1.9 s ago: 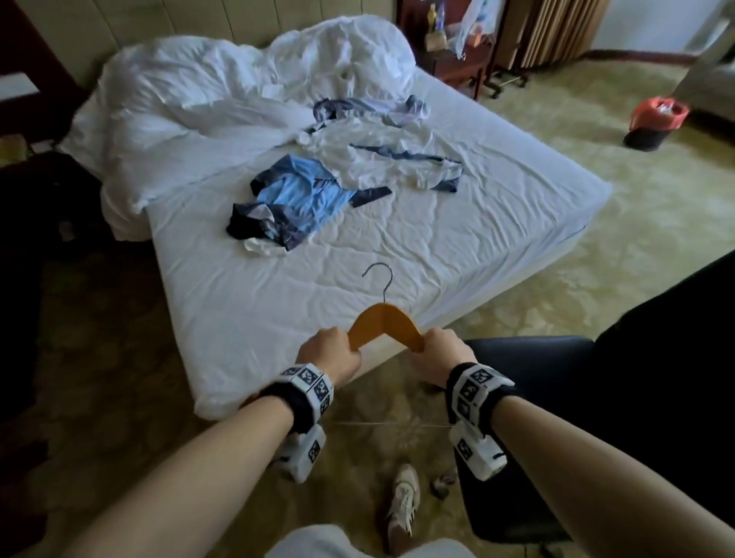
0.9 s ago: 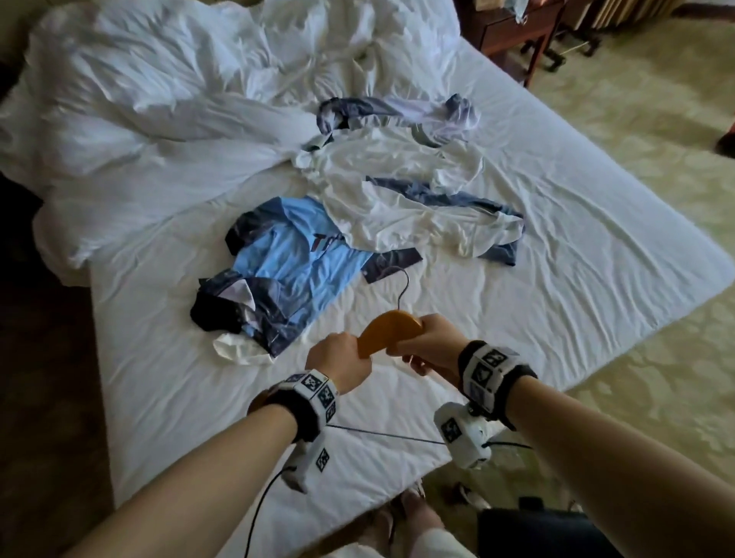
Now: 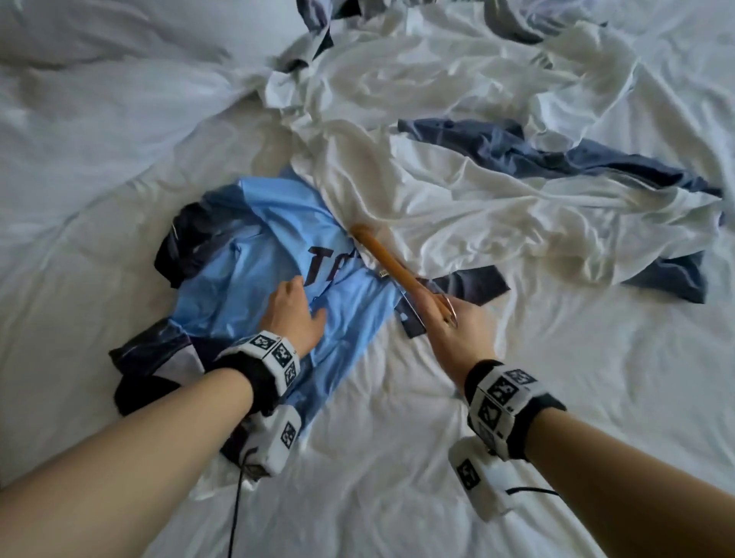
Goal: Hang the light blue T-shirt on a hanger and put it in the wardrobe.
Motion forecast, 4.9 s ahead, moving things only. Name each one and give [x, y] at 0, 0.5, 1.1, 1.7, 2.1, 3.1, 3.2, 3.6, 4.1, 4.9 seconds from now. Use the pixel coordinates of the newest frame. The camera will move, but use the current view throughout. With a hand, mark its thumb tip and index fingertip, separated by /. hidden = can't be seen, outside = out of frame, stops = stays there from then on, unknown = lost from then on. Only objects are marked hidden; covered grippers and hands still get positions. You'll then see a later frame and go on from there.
wooden hanger with metal clips: [427, 297] [405, 312] [435, 335] [442, 372] [460, 401] [454, 449] [451, 457] outside outside hidden
light blue printed T-shirt: [287, 276] [284, 278] [309, 321] [340, 362] [338, 380] [344, 401] [342, 399] [330, 439] outside outside
left hand: [322, 307]/[298, 281] [324, 310]/[307, 311] [369, 436]/[358, 446] [370, 353]/[341, 353] [350, 439]/[341, 446] [337, 496]/[348, 463] [334, 496]/[343, 473] outside unknown
right hand: [420, 290]/[427, 330] [394, 309]/[410, 341] [425, 320]/[445, 369] [440, 368]/[439, 395] [452, 392]/[451, 415] [434, 457]/[437, 456] [436, 471]/[433, 454] outside outside unknown

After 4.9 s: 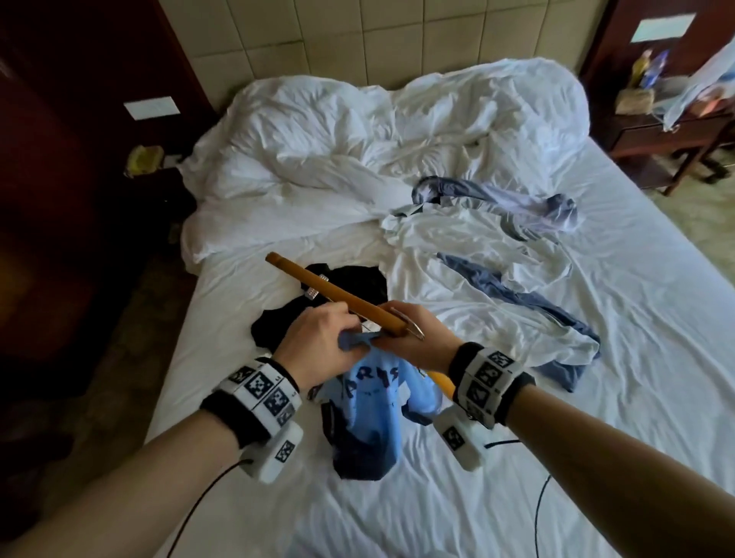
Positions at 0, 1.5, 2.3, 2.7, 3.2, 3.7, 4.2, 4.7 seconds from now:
wooden hanger with metal clips: [388, 322] [400, 318] [392, 282] [348, 291] [351, 322] [388, 339] [389, 333] [342, 315]
light blue printed T-shirt: [370, 403] [329, 396] [319, 399] [322, 399] [310, 402] [323, 403] [329, 398] [334, 399]
left hand: [371, 346]/[353, 348] [231, 349]/[239, 356] [273, 363]/[267, 359] [276, 366]/[263, 371] [256, 352]/[264, 352] [234, 369]/[218, 371] [222, 349]/[201, 358] [276, 376]/[261, 377]
right hand: [376, 339]/[374, 326] [405, 339]/[398, 327] [371, 298]/[366, 292] [321, 314]/[313, 308] [330, 341]/[309, 315] [380, 360]/[358, 336] [391, 354]/[388, 353] [345, 338]/[343, 337]

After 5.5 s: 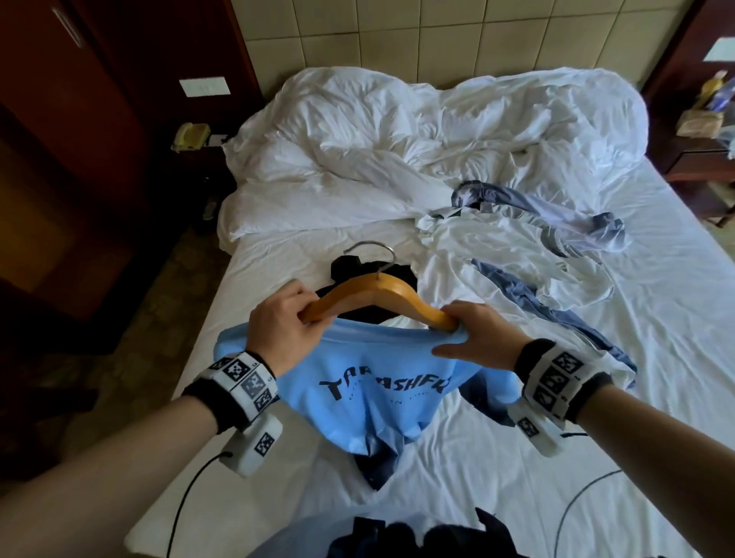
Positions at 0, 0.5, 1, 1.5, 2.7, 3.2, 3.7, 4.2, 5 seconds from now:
wooden hanger with metal clips: [378, 290] [333, 169] [291, 107] [282, 100] [202, 77] [269, 48] outside outside outside
light blue printed T-shirt: [373, 389] [367, 341] [356, 298] [329, 286] [299, 282] [301, 268] [322, 198] [318, 93] [223, 251]
left hand: [336, 314]/[318, 317] [298, 217]/[262, 236] [267, 172]/[246, 185] [241, 153]/[217, 175] [185, 132]/[168, 167] [239, 123]/[215, 120] [161, 138]/[154, 105] [130, 178]/[120, 168] [70, 74]/[46, 105]
right hand: [433, 351]/[439, 332] [432, 264]/[454, 267] [402, 192]/[431, 195] [383, 198]/[412, 192] [394, 224]/[416, 143] [286, 100]/[298, 87] outside outside [147, 51]/[157, 33]

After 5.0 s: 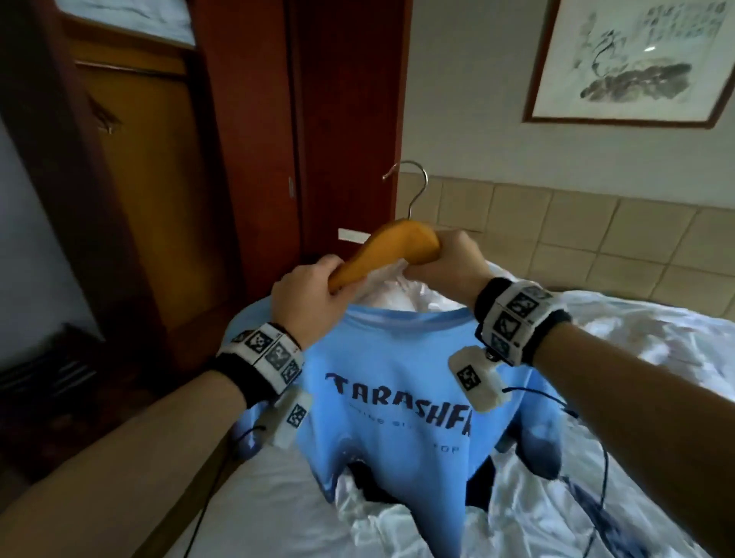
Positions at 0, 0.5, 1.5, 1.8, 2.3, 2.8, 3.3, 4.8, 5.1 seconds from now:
wooden hanger with metal clips: [404, 239] [116, 414] hidden hidden hidden hidden hidden hidden hidden
light blue printed T-shirt: [396, 403] outside hidden hidden hidden hidden hidden hidden hidden
left hand: [365, 280]/[343, 288] [32, 501]/[15, 510] unknown
right hand: [404, 275]/[413, 269] [227, 466]/[234, 455] unknown

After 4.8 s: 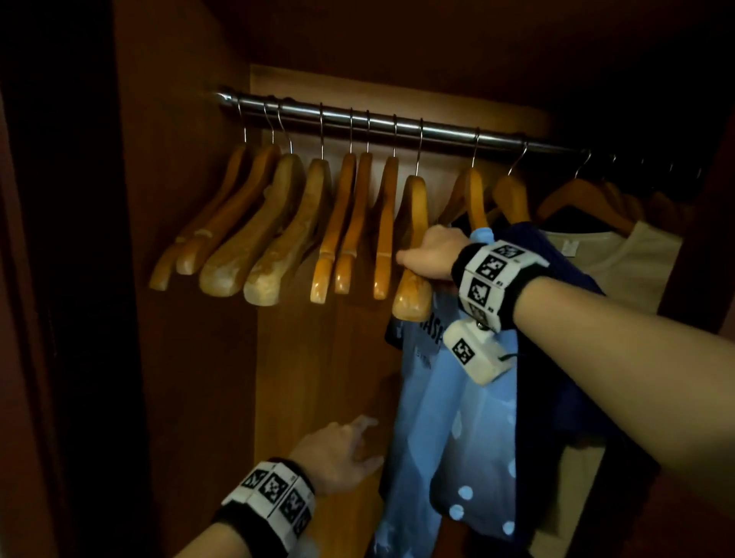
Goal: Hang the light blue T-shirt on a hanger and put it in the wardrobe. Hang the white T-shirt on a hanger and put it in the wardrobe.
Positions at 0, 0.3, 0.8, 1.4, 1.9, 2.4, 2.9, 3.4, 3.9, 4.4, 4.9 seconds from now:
thick wooden hanger with wooden crossbar: [415, 207] [418, 202] [513, 243] outside hidden hidden hidden hidden hidden hidden hidden
left hand: [386, 454]/[381, 419] [363, 484]/[360, 446] [424, 436]/[411, 409] outside unknown
right hand: [396, 252]/[418, 265] [405, 245]/[416, 265] [516, 354]/[535, 363] unknown

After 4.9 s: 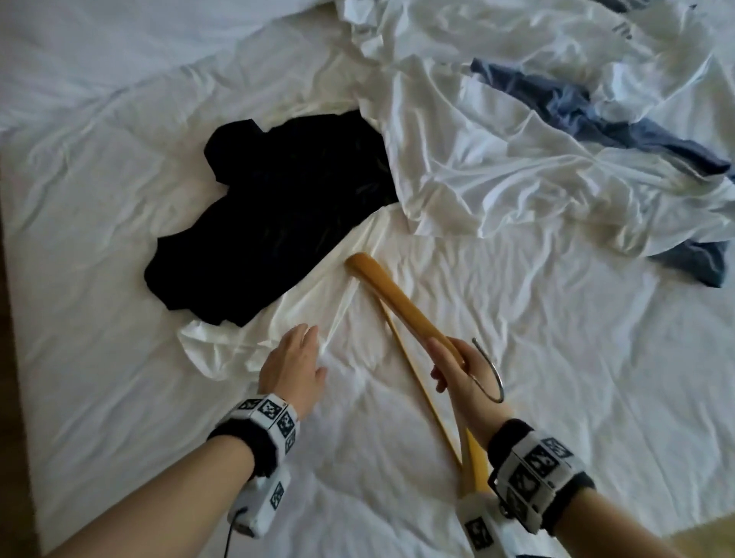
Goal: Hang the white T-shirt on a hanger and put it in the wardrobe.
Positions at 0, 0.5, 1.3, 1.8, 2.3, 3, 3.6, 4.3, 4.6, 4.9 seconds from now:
thick wooden hanger with wooden crossbar: [442, 349] [449, 342] [453, 334] [451, 339] [436, 348] [447, 341] [450, 326] [467, 323] [471, 348] [467, 348]
white T-shirt: [293, 313] [310, 323] [374, 352] [369, 373] [349, 372] [349, 372] [349, 372] [376, 343] [358, 386] [367, 393]
black garment: [276, 213] [276, 213] [276, 213] [276, 213] [295, 326] [200, 322] [185, 326] stops
left hand: [324, 361]/[314, 321] [342, 369]/[345, 361] [373, 369]/[340, 357] [357, 482]/[347, 479] [361, 408]/[355, 385] [99, 362]/[83, 313] [292, 320]/[305, 297] [353, 300]/[355, 289] [325, 398]/[326, 384] [361, 340]/[376, 321]
right hand: [431, 338]/[426, 352] [444, 330]/[435, 340] [432, 321]/[435, 331] [427, 331]/[432, 338] [410, 340]/[415, 335] [427, 338]/[439, 323] [436, 317]/[441, 334] [446, 321]/[449, 320] [449, 347]/[455, 335] [452, 353]/[454, 356]

